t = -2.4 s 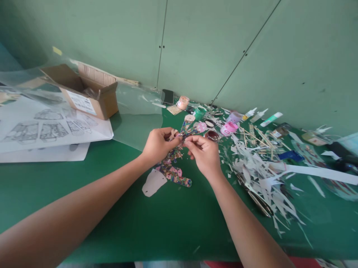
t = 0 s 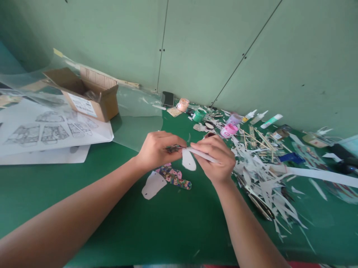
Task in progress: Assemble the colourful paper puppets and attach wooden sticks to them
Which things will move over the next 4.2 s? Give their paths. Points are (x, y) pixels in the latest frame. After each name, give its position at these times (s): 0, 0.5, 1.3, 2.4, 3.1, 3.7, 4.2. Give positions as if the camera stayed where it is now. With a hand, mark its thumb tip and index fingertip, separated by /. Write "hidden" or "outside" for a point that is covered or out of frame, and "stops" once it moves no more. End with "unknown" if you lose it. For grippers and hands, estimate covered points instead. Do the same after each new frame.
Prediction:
colourful paper puppet body: (191, 152) (192, 145) (188, 139) (179, 127) (158, 122) (160, 121) (157, 121)
left hand: (183, 148)/(185, 149) (185, 149)/(189, 148) (185, 146)/(176, 148) (187, 135)/(182, 139) (170, 121)/(168, 126) (172, 124)/(168, 128) (173, 128)/(168, 128)
right hand: (192, 148)/(189, 149) (190, 145)/(187, 149) (191, 145)/(188, 147) (193, 138)/(193, 141) (174, 168)/(175, 169) (174, 167)/(177, 168) (180, 163)/(170, 161)

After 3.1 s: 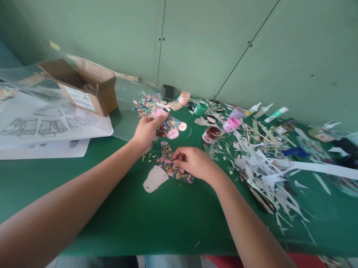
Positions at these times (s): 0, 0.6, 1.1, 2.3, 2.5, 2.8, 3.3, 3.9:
floral paper limb with pointed pink tip: (169, 162) (171, 158) (175, 160) (183, 139) (179, 141) (185, 137) (188, 133) (184, 140)
left hand: (169, 114)/(167, 119) (171, 116)/(167, 122) (173, 120)/(167, 121) (183, 128)/(177, 132) (178, 125)/(174, 126) (180, 128)/(174, 129) (180, 126)/(181, 125) (184, 127)/(180, 133)
right hand: (174, 162)/(175, 163) (174, 161)/(177, 162) (180, 156)/(170, 155) (191, 137)/(184, 138) (184, 141)/(183, 143) (188, 138)/(187, 140) (189, 136)/(189, 138) (184, 139)/(185, 144)

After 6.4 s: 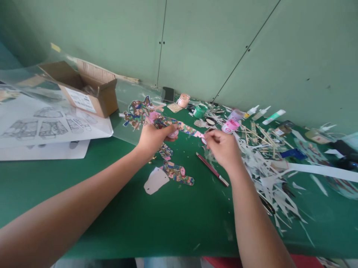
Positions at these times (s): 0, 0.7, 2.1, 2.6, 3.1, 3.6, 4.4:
colourful paper puppet body: (150, 117) (140, 112) (159, 124) (158, 127) (158, 134) (155, 149) (160, 166)
floral paper limb with pointed pink tip: (195, 133) (189, 120) hidden hidden (191, 137) (195, 142) hidden
left hand: (179, 125)/(174, 130) (169, 115)/(166, 119) (182, 133)/(169, 143) (183, 136)/(176, 144) (185, 138)/(187, 137) (185, 144)/(186, 140) (186, 150)/(191, 145)
right hand: (205, 136)/(204, 140) (153, 161)/(152, 159) (187, 137)/(186, 136) (186, 137)/(185, 137) (190, 137)/(191, 140) (190, 141)/(183, 132) (190, 142)/(185, 134)

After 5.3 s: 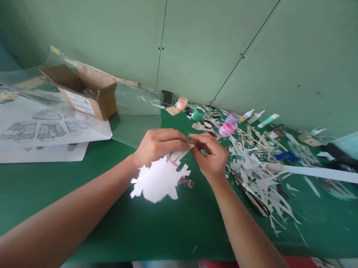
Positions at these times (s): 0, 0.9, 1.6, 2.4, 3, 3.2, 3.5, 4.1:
colourful paper puppet body: (159, 176) (159, 177) (153, 162) (153, 163) (155, 152) (154, 153) (153, 155) (157, 154)
left hand: (188, 157)/(191, 152) (187, 158)/(193, 153) (187, 152)/(190, 147) (187, 151)/(192, 147) (188, 142)/(187, 140) (187, 146)/(187, 142) (186, 149)/(188, 143) (187, 143)/(189, 141)

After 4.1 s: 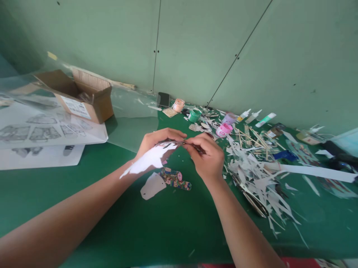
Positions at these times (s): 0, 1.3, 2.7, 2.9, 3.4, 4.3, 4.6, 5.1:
floral paper limb with pointed pink tip: (196, 148) hidden hidden hidden (200, 152) (193, 149) (192, 149) (189, 151)
right hand: (187, 143)/(183, 145) (187, 144)/(184, 147) (188, 143)/(185, 147) (188, 144)/(185, 148) (187, 144)/(185, 147) (185, 145)/(182, 141) (184, 146)/(182, 145) (180, 150)/(180, 151)

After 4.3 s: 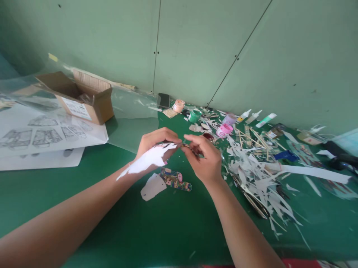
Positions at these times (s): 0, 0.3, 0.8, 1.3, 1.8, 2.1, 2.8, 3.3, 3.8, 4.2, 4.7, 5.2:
colourful paper puppet body: (150, 158) (151, 157) (155, 159) (156, 154) (156, 145) (158, 139) (152, 131) (139, 117) (140, 118) (146, 119) (155, 119) (158, 121)
floral paper limb with pointed pink tip: (193, 150) (192, 150) (190, 152) (188, 150) (187, 148) (182, 158) (186, 151) (178, 134) (176, 136) (179, 142) (182, 141) (186, 141)
right hand: (186, 146)/(182, 142) (184, 147)/(182, 146) (180, 151)/(180, 152) (180, 150)/(182, 153) (182, 147)/(182, 150) (181, 148)/(181, 152) (190, 144)/(188, 143) (157, 167)/(145, 168) (157, 166)/(151, 168) (182, 144)/(184, 148) (178, 157)/(185, 163) (187, 185)/(190, 185)

